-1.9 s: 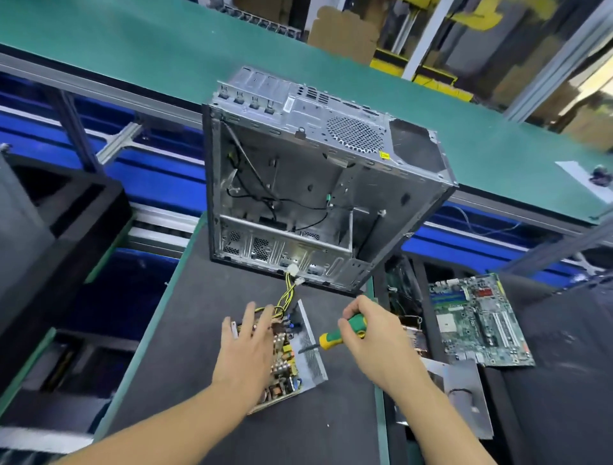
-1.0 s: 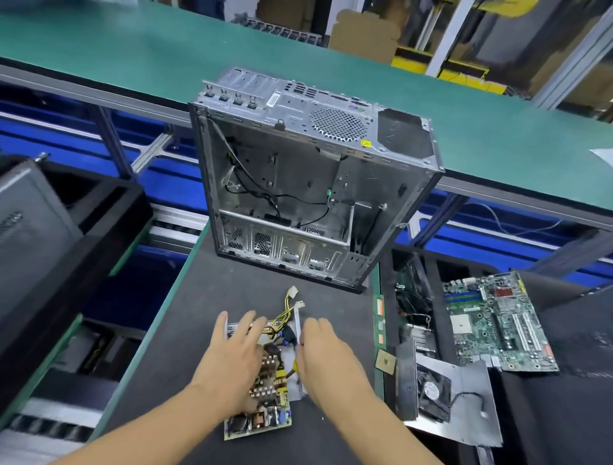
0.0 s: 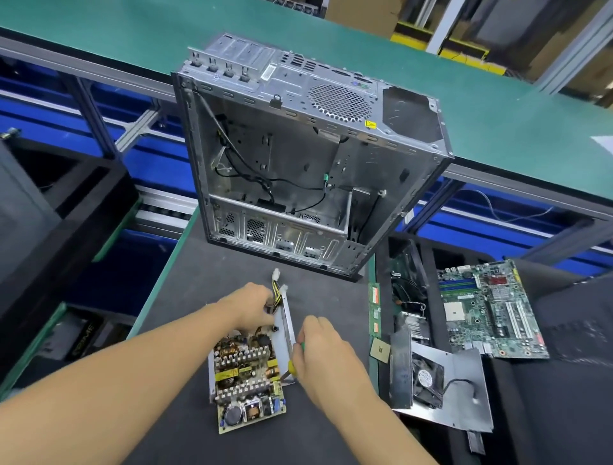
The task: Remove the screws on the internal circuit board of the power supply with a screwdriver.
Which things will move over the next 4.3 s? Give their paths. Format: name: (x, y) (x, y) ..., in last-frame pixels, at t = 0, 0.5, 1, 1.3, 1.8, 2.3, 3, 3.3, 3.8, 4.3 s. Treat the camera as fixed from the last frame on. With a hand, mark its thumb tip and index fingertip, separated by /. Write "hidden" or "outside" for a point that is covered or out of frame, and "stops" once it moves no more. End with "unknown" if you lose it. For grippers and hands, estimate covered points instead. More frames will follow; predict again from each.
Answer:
green and yellow screwdriver: (292, 366) (291, 364) (291, 363) (289, 360) (283, 329) (277, 322) (267, 318) (259, 316) (268, 319) (272, 315)
left hand: (270, 315)/(264, 313) (257, 314)/(265, 303) (267, 316)/(268, 318) (265, 320)/(268, 323) (268, 321)/(268, 325) (266, 321)/(268, 325) (262, 322)/(266, 325) (267, 310)/(260, 312) stops
right hand: (299, 338)/(303, 337) (299, 336)/(303, 335) (296, 334)/(302, 334) (293, 334)/(298, 335) (284, 318)/(291, 323) (278, 314)/(284, 319) (269, 312)/(275, 317) (259, 298)/(280, 302) (275, 299)/(288, 301) (275, 300)/(291, 302)

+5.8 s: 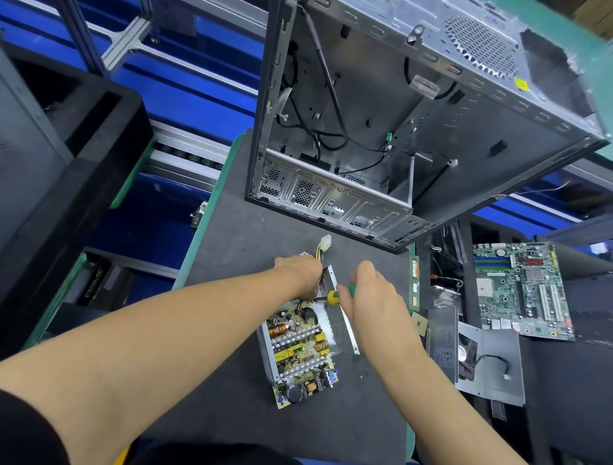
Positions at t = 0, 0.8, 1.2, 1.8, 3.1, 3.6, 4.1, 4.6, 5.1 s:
right hand: (339, 282)/(356, 285) (328, 281)/(357, 286) (337, 287)/(345, 281) (336, 288)/(343, 278) (326, 271)/(349, 274) (329, 272)/(346, 276) (343, 287)/(342, 279) (343, 296)/(338, 284) (338, 290)/(343, 280)

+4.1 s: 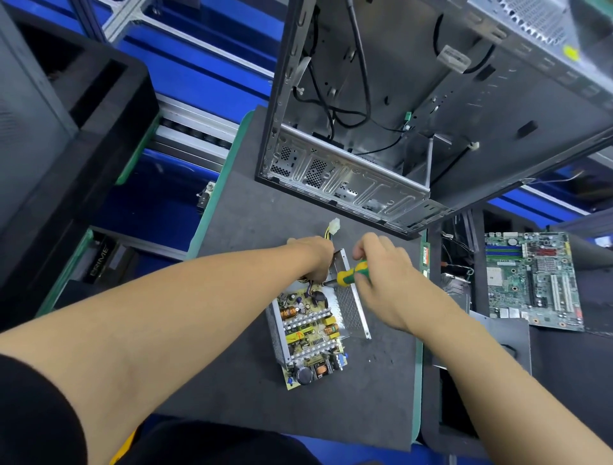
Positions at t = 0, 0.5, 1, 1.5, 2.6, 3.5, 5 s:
green and yellow screwdriver: (348, 277) (349, 281) (352, 282) (355, 287) (340, 292) (332, 292) (435, 306)
open power supply with circuit board: (310, 323) (310, 324) (310, 326) (310, 329) (308, 329) (305, 329) (324, 340)
left hand: (321, 273)/(319, 268) (320, 267)/(320, 263) (322, 272)/(320, 267) (323, 276)/(323, 277) (322, 272)/(319, 274) (322, 271)/(320, 273) (330, 300)/(297, 270)
right hand: (358, 271)/(358, 262) (358, 279)/(353, 267) (353, 273)/(359, 264) (359, 286)/(358, 273) (353, 280)/(366, 277) (351, 284)/(353, 276) (396, 303)/(394, 283)

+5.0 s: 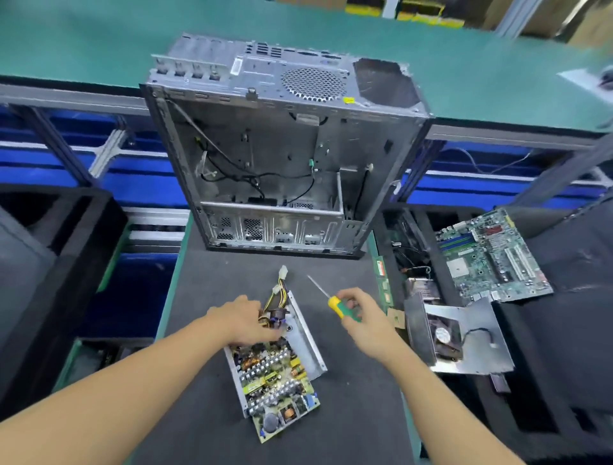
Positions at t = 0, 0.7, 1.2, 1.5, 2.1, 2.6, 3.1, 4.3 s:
green and yellow screwdriver: (336, 305) (360, 315) stops
open power supply with circuit board: (271, 368) (291, 379) (289, 375) (281, 371) (294, 359) (328, 355) (328, 355) (283, 355)
left hand: (284, 333)/(257, 316) (292, 374)/(265, 345) (256, 350)/(263, 349) (254, 349)/(262, 349) (255, 343)/(268, 338) (355, 322)/(347, 307) (424, 349)/(421, 351) (265, 383)/(273, 334)
right hand: (344, 317)/(335, 299) (312, 346)/(312, 337) (300, 331)/(299, 325) (294, 313)/(299, 312) (308, 320)/(305, 319) (459, 335)/(450, 339) (462, 413)/(463, 384) (310, 324)/(320, 315)

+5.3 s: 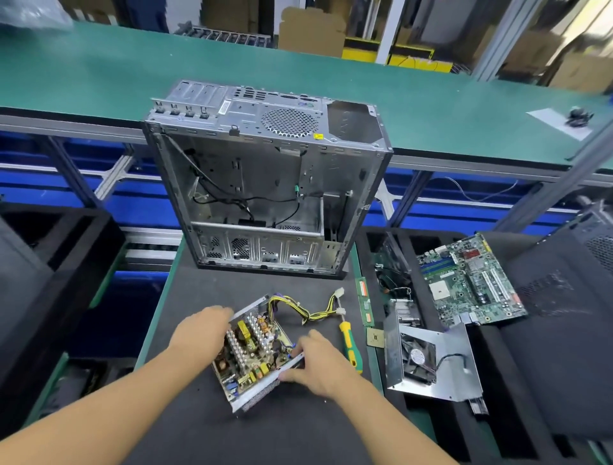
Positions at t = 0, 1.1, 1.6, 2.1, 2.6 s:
green and yellow screwdriver: (346, 333) (351, 354) (376, 340) (108, 396) outside
left hand: (226, 321)/(226, 322) (238, 313)/(254, 287) (256, 338)/(266, 318) (127, 409)/(138, 383) outside
right hand: (278, 375)/(295, 355) (338, 371)/(353, 369) (365, 357)/(374, 358) (121, 431)/(111, 412) outside

